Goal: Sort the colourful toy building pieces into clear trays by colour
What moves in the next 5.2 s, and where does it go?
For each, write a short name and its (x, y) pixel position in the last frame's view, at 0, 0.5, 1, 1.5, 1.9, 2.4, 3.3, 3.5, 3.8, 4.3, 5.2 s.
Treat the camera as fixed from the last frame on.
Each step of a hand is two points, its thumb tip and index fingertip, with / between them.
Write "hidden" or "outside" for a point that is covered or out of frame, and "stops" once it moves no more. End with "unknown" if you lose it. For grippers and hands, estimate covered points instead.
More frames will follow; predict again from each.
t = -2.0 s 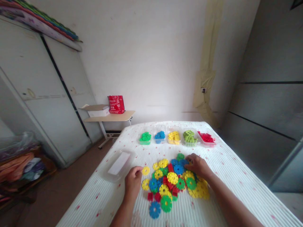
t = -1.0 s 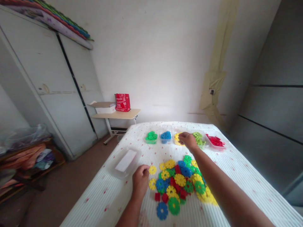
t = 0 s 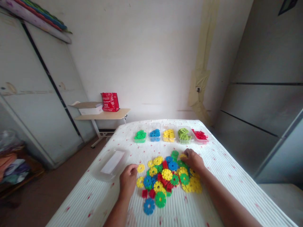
yellow snowflake disc: (183, 156) (195, 169) (192, 167) (181, 155) (171, 132) hidden hidden hidden hidden hidden hidden
blue snowflake disc: hidden hidden hidden (186, 164) (186, 164) (186, 164) (186, 163) (187, 161) (179, 162) (174, 163) (173, 163)
right hand: (183, 157)/(185, 156) (201, 173)/(192, 166) (198, 171)/(198, 167) (182, 156)/(186, 156) (175, 138)/(174, 135) (190, 154)/(188, 153) (189, 167)/(184, 161) (189, 164)/(186, 161) (181, 163)/(177, 158) (177, 169)/(170, 161) (178, 170)/(176, 165)

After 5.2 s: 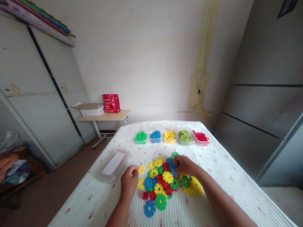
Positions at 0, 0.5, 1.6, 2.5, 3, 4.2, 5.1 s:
blue snowflake disc: (174, 165) (176, 157) hidden hidden hidden hidden hidden
small red building block: (166, 166) (166, 166) (165, 167) (168, 157) (191, 143) hidden hidden
left hand: (136, 170)/(139, 169) (136, 170)/(140, 169) (136, 171)/(140, 169) (136, 171)/(140, 169) (137, 171)/(139, 170) (161, 184)/(159, 173) (165, 191)/(167, 189)
right hand: (178, 172)/(177, 167) (177, 157)/(179, 154) (167, 164)/(167, 164) (171, 160)/(168, 156) (189, 146)/(187, 143) (190, 159)/(190, 161) (191, 159)/(190, 161)

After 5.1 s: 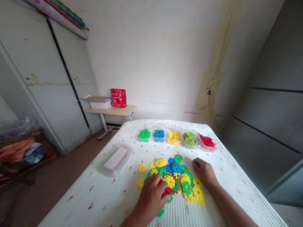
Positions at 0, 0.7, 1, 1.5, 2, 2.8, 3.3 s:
bunch of red building blocks: (165, 187) (155, 174) (157, 177) (154, 174) (160, 179) (176, 172) hidden
small red building block: (169, 195) (169, 195) (169, 195) (169, 197) (175, 182) hidden hidden
left hand: (165, 194)/(167, 192) (159, 178)/(157, 167) (161, 181)/(156, 164) (157, 178)/(154, 164) (159, 188)/(160, 166) (160, 190)/(159, 164) (157, 181)/(156, 164)
right hand: (194, 164)/(193, 167) (178, 174)/(174, 168) (167, 184)/(160, 175) (172, 202)/(169, 200) (175, 185)/(168, 178) (178, 174)/(176, 173) (207, 134)/(209, 130)

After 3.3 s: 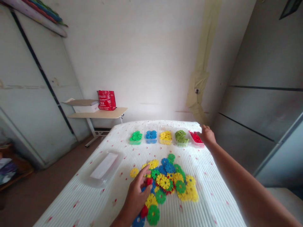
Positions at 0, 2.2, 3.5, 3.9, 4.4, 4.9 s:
yellow snowflake disc: (165, 182) (165, 182) (164, 182) (169, 163) hidden hidden
left hand: (149, 185)/(148, 167) (144, 180)/(149, 173) (138, 178)/(143, 171) (138, 178)/(143, 171) (137, 177)/(142, 171) (141, 175)/(145, 168)
right hand: (196, 131)/(198, 127) (187, 221)/(176, 213) (164, 183)/(164, 180) (169, 159)/(171, 161) (174, 144)/(173, 143) (190, 157)/(189, 157)

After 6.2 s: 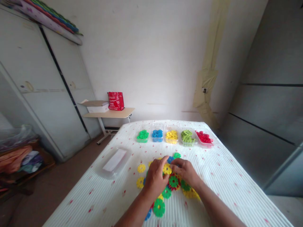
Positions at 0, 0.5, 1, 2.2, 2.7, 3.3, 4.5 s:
yellow snowflake disc: (167, 169) (173, 151) hidden hidden hidden hidden hidden
blue snowflake disc: hidden (176, 167) (176, 167) (176, 166) (177, 165) (170, 160) hidden
left hand: (164, 174)/(168, 157) (148, 167)/(148, 154) (142, 167)/(146, 160) (142, 168)/(146, 162) (142, 168)/(146, 162) (143, 168)/(147, 162) (139, 168)/(144, 163)
right hand: (172, 165)/(172, 167) (174, 149)/(176, 150) (176, 162)/(172, 157) (180, 167)/(177, 163) (180, 170)/(176, 162) (174, 162)/(173, 159) (187, 157)/(185, 154)

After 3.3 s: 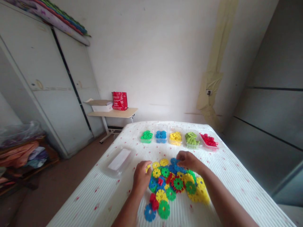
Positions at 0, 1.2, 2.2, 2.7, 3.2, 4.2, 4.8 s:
green snowflake disc: (181, 158) (181, 158) (181, 159) (180, 163) (153, 143) hidden hidden
left hand: (148, 169)/(152, 163) (144, 168)/(148, 163) (144, 169)/(149, 164) (143, 175)/(148, 168) (143, 172)/(146, 168) (142, 174)/(147, 164) (153, 180)/(153, 164)
right hand: (179, 164)/(178, 160) (192, 159)/(190, 156) (181, 163)/(179, 159) (184, 163)/(183, 161) (154, 143)/(154, 139) (209, 160)/(207, 160) (196, 184)/(195, 181)

